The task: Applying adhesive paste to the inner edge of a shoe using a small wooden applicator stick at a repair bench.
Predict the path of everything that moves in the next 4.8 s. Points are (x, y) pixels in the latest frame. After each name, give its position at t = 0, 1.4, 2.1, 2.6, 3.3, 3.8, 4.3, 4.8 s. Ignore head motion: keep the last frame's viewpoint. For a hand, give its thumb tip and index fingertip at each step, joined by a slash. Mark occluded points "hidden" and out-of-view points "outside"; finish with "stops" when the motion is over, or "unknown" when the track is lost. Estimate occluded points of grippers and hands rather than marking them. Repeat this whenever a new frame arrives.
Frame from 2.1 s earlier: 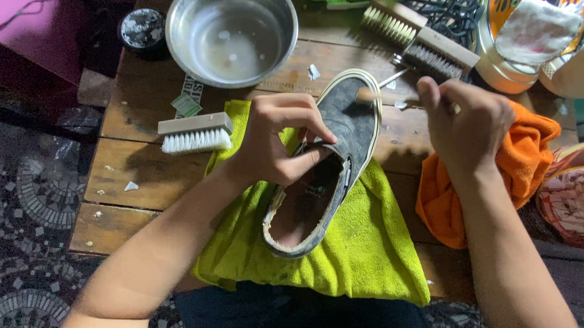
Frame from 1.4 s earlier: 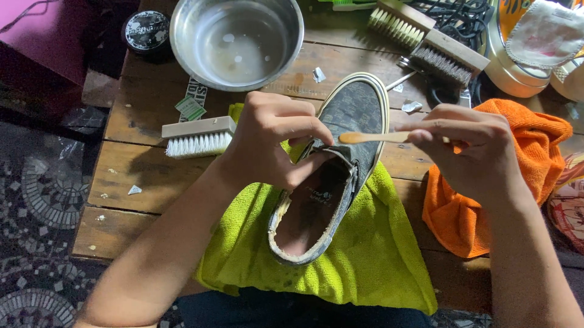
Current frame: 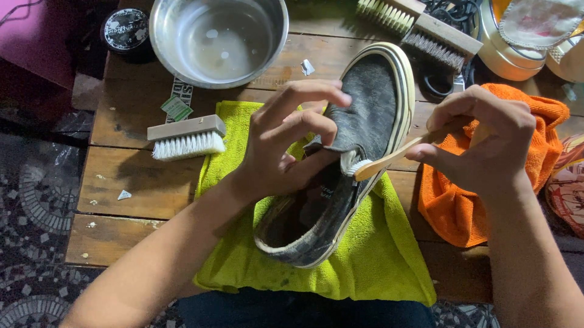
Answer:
dark checkered slip-on shoe: (343, 162) (344, 179) (326, 195) (325, 195) (321, 198) (328, 200) (324, 202) (334, 185)
wooden toothbrush applicator: (415, 146) (415, 140) (295, 32) (290, 39) (292, 39) (313, 53) (334, 99) (452, 81)
left hand: (343, 147)/(326, 143) (325, 158)/(326, 153) (305, 164)/(306, 155) (315, 171)/(312, 156) (310, 168)/(305, 159) (322, 168)/(311, 168) (318, 163)/(306, 175) (308, 159)/(309, 158)
right hand: (406, 148)/(433, 124) (396, 151)/(442, 132) (303, 38)/(312, 32) (291, 43)/(302, 40) (316, 42)/(311, 51) (324, 56)/(331, 60) (332, 100)/(335, 101) (450, 64)/(462, 78)

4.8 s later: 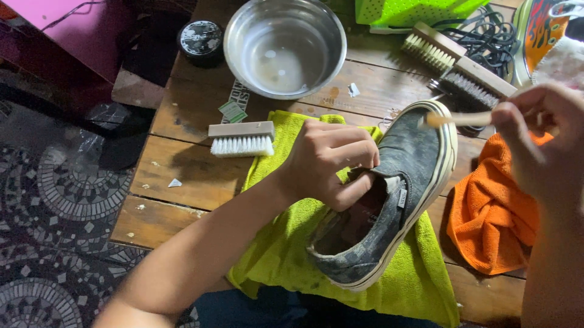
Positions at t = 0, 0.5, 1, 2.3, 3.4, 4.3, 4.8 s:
dark checkered slip-on shoe: (388, 196) (399, 192) (398, 188) (398, 191) (394, 192) stops
wooden toothbrush applicator: (493, 118) (454, 174) (440, 182) (456, 173) (442, 177) (457, 172) (443, 179)
left hand: (364, 170)/(367, 169) (380, 163)/(375, 165) (375, 157)/(368, 163) (376, 160)/(369, 162) (368, 160)/(365, 161) (369, 162)/(367, 163) (364, 161)/(361, 161)
right hand: (494, 103)/(501, 117) (449, 174)/(477, 161) (431, 186)/(461, 173) (448, 179)/(481, 171) (428, 187)/(465, 175) (447, 180)/(481, 170) (432, 187)/(467, 177)

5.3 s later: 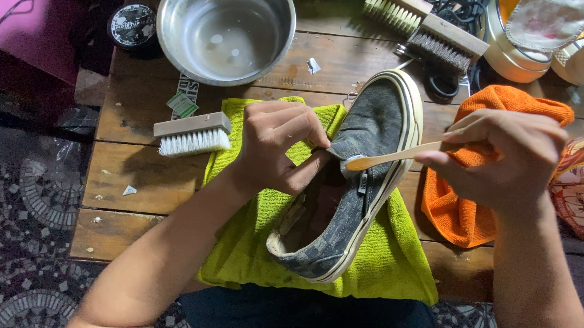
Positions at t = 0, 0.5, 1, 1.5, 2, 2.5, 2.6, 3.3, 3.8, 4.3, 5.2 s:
dark checkered slip-on shoe: (354, 179) (352, 178) (352, 178) (328, 160) (325, 157) (330, 148) stops
wooden toothbrush applicator: (423, 149) (407, 157) (418, 151) (443, 146) (466, 140) (497, 141) (483, 171) (402, 190) (396, 200) (393, 202) (398, 212)
left hand: (323, 147)/(317, 150) (320, 148)/(314, 149) (322, 150)/(316, 150) (326, 143)/(313, 155) (336, 134)/(328, 142) (344, 126)/(339, 123) (344, 125)/(340, 124) (345, 125)/(340, 128) stops
right hand: (411, 163)/(453, 146) (399, 164)/(429, 156) (409, 160)/(442, 150) (437, 151)/(473, 137) (490, 148)/(517, 131) (569, 142)/(538, 176) (505, 184)/(531, 196) (398, 204)/(403, 185) (393, 233)/(393, 194) (374, 190)/(368, 163) (381, 225)/(380, 197)

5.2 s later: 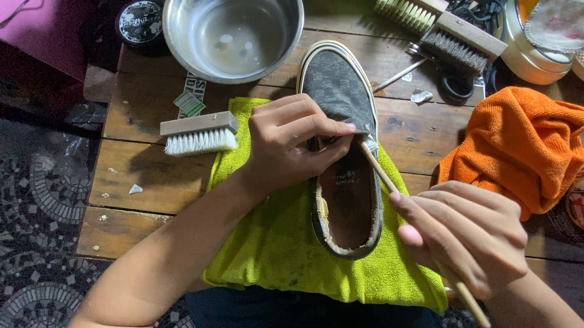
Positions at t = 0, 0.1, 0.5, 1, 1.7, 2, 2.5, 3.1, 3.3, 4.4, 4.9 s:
wooden toothbrush applicator: (412, 219) (417, 206) (411, 216) (410, 214) (412, 219) (417, 199) (415, 197) (417, 199) (414, 207) (407, 215) (411, 217)
right hand: (394, 231)/(393, 202) (392, 198)/(390, 180) (387, 218)/(385, 194) (386, 214)/(388, 198) (397, 206)/(390, 193) (400, 182)/(391, 177) (393, 183)/(388, 172) (387, 196)/(385, 177) (387, 202)/(383, 182) (381, 208)/(378, 182) (392, 207)/(384, 187)

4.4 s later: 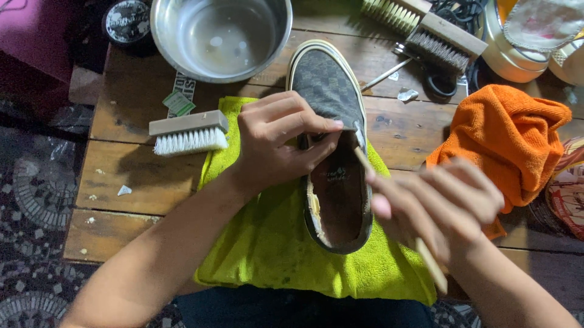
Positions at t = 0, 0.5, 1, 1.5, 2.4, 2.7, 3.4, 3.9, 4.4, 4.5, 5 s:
wooden toothbrush applicator: (394, 208) (398, 210) (398, 212) (400, 211) (411, 180) (416, 185) (414, 195) (413, 203) (404, 212) (404, 187) (411, 198)
right hand: (369, 202)/(366, 177) (379, 201)/(372, 183) (378, 207)/(376, 190) (376, 210)/(377, 189) (372, 174)/(373, 158) (381, 200)/(378, 173) (387, 196)/(381, 174) (392, 206)/(382, 186) (382, 212)/(377, 196) (380, 174)/(375, 169) (389, 184)/(384, 178)

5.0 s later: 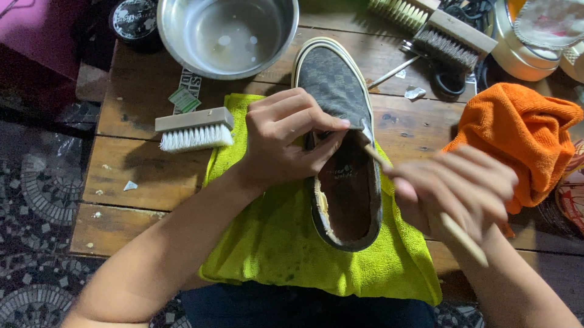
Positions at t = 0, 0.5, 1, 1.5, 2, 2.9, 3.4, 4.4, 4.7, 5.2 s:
wooden toothbrush applicator: (418, 197) (414, 202) (416, 208) (414, 209) (413, 212) (409, 203) (414, 207) (409, 208) stops
right hand: (396, 182)/(390, 177) (377, 206)/(380, 176) (388, 211)/(387, 185) (389, 210)/(387, 188) (384, 212)/(384, 190) (378, 192)/(381, 177) (385, 207)/(385, 180) (378, 205)/(381, 181) (377, 218)/(381, 192) (376, 221)/(381, 196)

